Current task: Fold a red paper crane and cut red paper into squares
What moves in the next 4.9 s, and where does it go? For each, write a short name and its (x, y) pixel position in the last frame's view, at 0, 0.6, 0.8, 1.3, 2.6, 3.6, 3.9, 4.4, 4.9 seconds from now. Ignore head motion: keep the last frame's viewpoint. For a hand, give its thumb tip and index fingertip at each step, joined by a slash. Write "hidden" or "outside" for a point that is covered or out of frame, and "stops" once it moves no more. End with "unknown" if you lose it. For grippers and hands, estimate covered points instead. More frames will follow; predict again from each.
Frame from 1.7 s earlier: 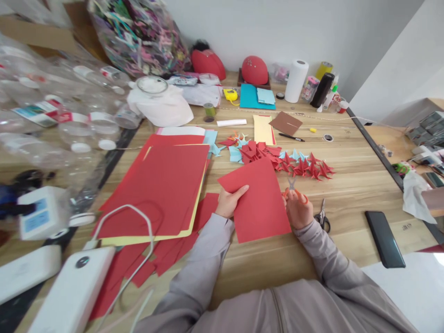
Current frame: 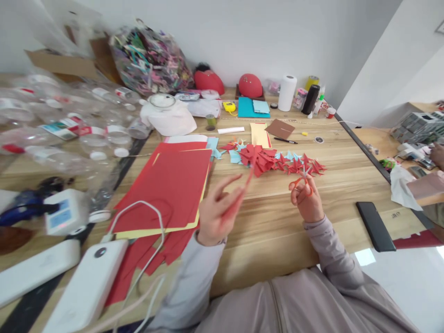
red paper square: (238, 199) (275, 188) (270, 196) (261, 184) (238, 174) (238, 169) (236, 170) (237, 169) (233, 169)
orange-handled scissors: (303, 179) (302, 185) (296, 178) (283, 178) (279, 195) (281, 191) (282, 194) (280, 195) (278, 196)
left hand: (239, 200)/(243, 189) (257, 207)/(262, 197) (238, 189)/(241, 178) (261, 192)/(259, 185) (241, 182)/(236, 178) (246, 185)/(239, 176) (244, 184)/(236, 174) (246, 185)/(238, 174) (242, 181)/(230, 173)
right hand: (304, 185)/(301, 175) (296, 189)/(298, 178) (291, 186)/(298, 175) (278, 181)/(284, 170) (286, 198)/(274, 199) (286, 191)/(269, 183) (287, 194)/(267, 185) (285, 199)/(268, 188) (285, 199)/(271, 195)

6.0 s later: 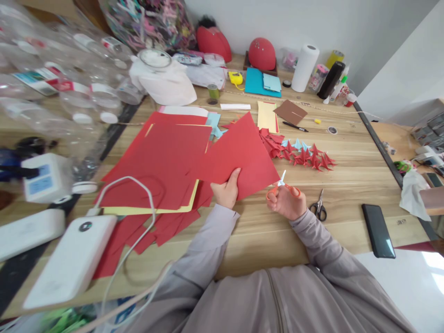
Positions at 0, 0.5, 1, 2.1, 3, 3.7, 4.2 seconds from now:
red paper square: (239, 160) (239, 159) (235, 159) (227, 153) (229, 155) (238, 158) (239, 159)
right hand: (293, 189)/(278, 191) (294, 188)/(280, 193) (301, 185)/(289, 192) (296, 190)/(288, 199) (294, 188)/(288, 198) (293, 185)/(290, 197) (295, 186)/(291, 197)

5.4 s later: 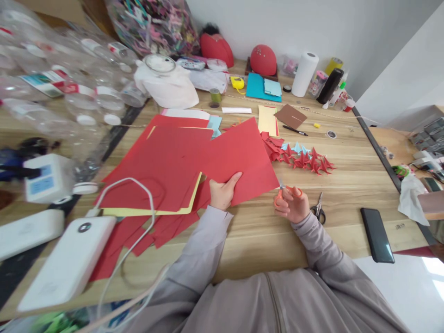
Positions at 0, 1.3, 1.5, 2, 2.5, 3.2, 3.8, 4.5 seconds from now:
red paper square: (239, 162) (240, 161) (238, 161) (234, 161) stops
orange-handled scissors: (283, 190) (285, 192) (285, 190) (305, 177) (281, 194) (283, 192) (286, 191) (287, 191)
right hand: (293, 188)/(292, 200) (296, 189)/(294, 202) (295, 186)/(294, 199) (312, 181)/(306, 193) (293, 197)/(292, 207) (293, 195)/(292, 206) (298, 193)/(296, 205) (298, 192)/(295, 204)

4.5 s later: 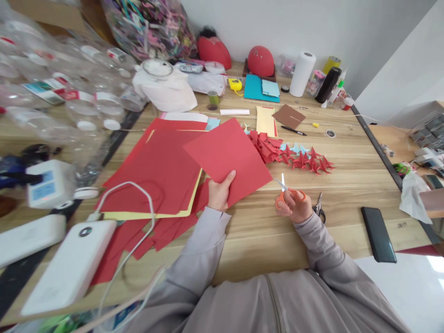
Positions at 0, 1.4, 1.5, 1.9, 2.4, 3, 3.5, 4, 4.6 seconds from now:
red paper square: (230, 160) (230, 159) (230, 159) (230, 159) (236, 162) (242, 173) (246, 172) (244, 173) (235, 168)
left hand: (235, 171)/(230, 167) (236, 171)/(231, 168) (236, 171)/(231, 168) (236, 171)/(230, 168) (239, 174)/(233, 168) (241, 181)/(238, 168) (247, 177)/(239, 167) (242, 176)/(231, 168) (238, 173)/(226, 165)
right hand: (296, 192)/(294, 205) (295, 191)/(293, 203) (296, 191)/(293, 203) (295, 190)/(293, 202) (291, 191)/(290, 201) (291, 192)/(273, 186) (293, 191)/(280, 194) (292, 187)/(284, 195) (301, 185)/(296, 196)

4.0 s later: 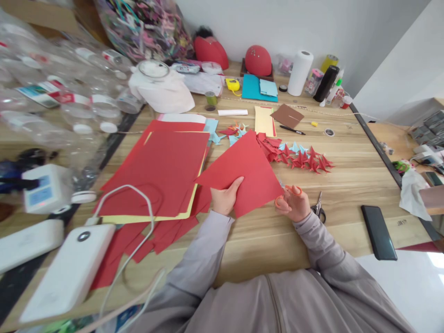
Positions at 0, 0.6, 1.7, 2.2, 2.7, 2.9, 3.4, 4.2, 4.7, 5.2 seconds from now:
red paper square: (243, 174) (234, 169) (232, 167) (232, 167) (233, 168) (233, 167) (245, 174) (244, 174) (246, 174) (247, 178)
orange-handled scissors: (287, 192) (289, 186) (275, 200) (276, 199) (281, 194) (283, 194) (285, 193) stops
right hand: (291, 187)/(284, 195) (301, 185)/(296, 196) (283, 202)/(283, 211) (284, 200)/(284, 210) (292, 193)/(291, 204) (292, 191)/(291, 204) (293, 190)/(292, 202) (292, 189)/(281, 196) (293, 185)/(294, 199) (291, 183)/(294, 199)

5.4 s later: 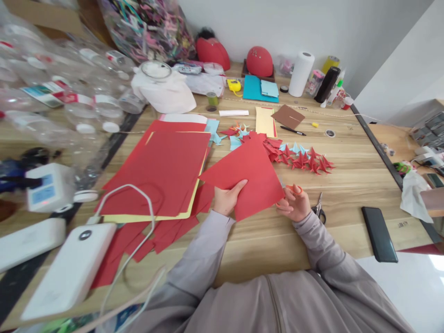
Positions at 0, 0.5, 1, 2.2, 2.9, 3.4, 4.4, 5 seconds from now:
red paper square: (247, 178) (248, 179) (248, 178) (248, 181) (247, 181) (220, 167) (245, 173) (247, 174)
orange-handled scissors: (287, 191) (287, 191) (290, 192) (289, 192) (288, 192) (278, 191) (310, 190) (307, 189)
left hand: (247, 180)/(238, 170) (247, 180)/(239, 171) (247, 179)/(240, 171) (250, 181)/(242, 172) (246, 180)/(239, 171) (231, 174)/(222, 165) (244, 180)/(238, 168) (246, 180)/(237, 167)
right hand: (291, 182)/(293, 199) (292, 181)/(292, 199) (290, 189)/(290, 200) (291, 186)/(289, 201) (294, 186)/(291, 200) (273, 196)/(278, 186) (308, 193)/(309, 192) (318, 213)/(319, 213)

